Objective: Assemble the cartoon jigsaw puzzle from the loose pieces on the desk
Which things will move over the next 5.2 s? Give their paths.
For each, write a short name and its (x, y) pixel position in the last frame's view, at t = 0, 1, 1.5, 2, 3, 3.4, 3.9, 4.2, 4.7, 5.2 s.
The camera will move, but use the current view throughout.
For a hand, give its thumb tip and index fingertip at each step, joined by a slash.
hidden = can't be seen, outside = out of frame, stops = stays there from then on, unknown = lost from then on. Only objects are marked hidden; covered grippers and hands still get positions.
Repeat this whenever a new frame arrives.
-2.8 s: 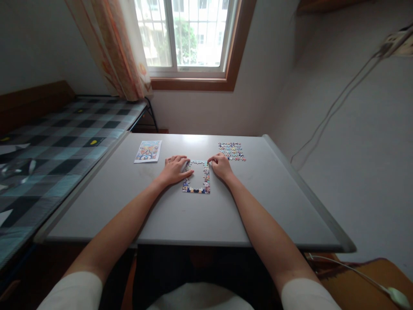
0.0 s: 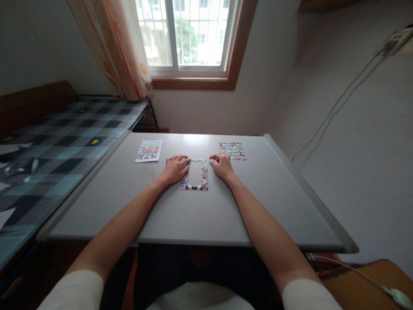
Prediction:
assembled jigsaw border: (195, 174) (194, 174) (194, 174) (194, 174) (194, 174) (194, 175) (196, 175) (196, 175) (197, 173) (202, 170)
right hand: (215, 160)/(209, 160) (215, 160)/(209, 160) (215, 160)/(209, 160) (215, 160)/(209, 160) (213, 160)/(208, 160) (212, 161)/(206, 161) (204, 167)/(205, 160) (204, 168)/(204, 160) (205, 165)/(205, 160) (210, 161)/(208, 158)

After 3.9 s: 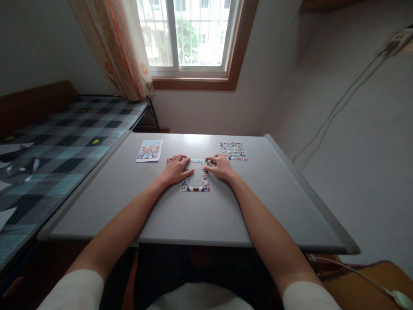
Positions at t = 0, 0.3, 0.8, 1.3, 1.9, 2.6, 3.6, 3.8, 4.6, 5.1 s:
assembled jigsaw border: (196, 175) (196, 175) (198, 173) (203, 170) (201, 167) (201, 163) (199, 160) stops
right hand: (205, 167)/(205, 160) (204, 168)/(205, 160) (205, 166)/(206, 160) (211, 161)/(208, 158) stops

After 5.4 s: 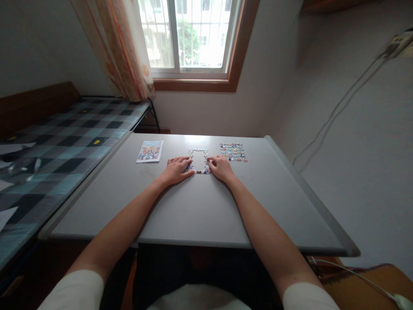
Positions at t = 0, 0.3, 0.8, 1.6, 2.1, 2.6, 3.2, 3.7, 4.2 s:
right hand: (210, 163)/(207, 160) (210, 163)/(207, 160) (210, 163)/(207, 159) (210, 163)/(207, 160) (213, 160)/(210, 157) (234, 158)/(233, 157) stops

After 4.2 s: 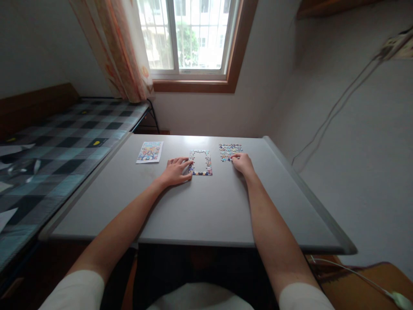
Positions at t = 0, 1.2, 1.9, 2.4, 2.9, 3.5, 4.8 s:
right hand: (233, 159)/(231, 158) (226, 161)/(224, 160) (224, 161)/(225, 160) stops

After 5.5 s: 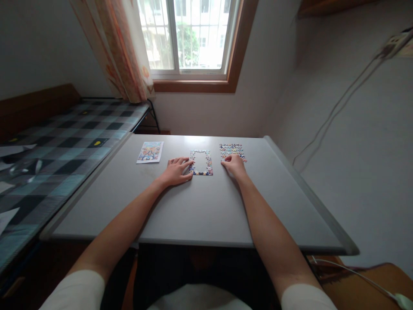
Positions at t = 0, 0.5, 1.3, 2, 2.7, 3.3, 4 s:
light blue jigsaw piece: (223, 160) (223, 160) (222, 160) (209, 162) (203, 165) (203, 166) (200, 168)
right hand: (223, 163)/(224, 162) (222, 163)/(225, 161) (222, 163)/(223, 160) (210, 162)/(210, 162) (204, 166)/(202, 166) (206, 165)/(202, 166) (203, 168)/(199, 168)

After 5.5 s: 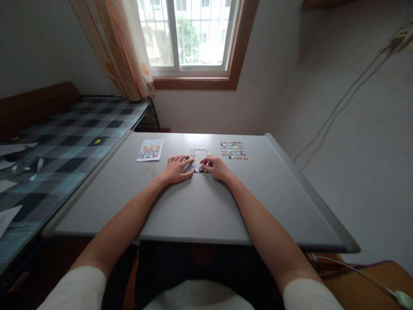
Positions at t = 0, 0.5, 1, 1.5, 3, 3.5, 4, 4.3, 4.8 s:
right hand: (203, 166)/(200, 165) (215, 160)/(212, 160) (213, 162)/(211, 161) (216, 160)/(214, 160) (234, 160)/(232, 157) (232, 161)/(231, 160) (229, 163)/(229, 162) (227, 164)/(226, 159) (229, 164)/(226, 164)

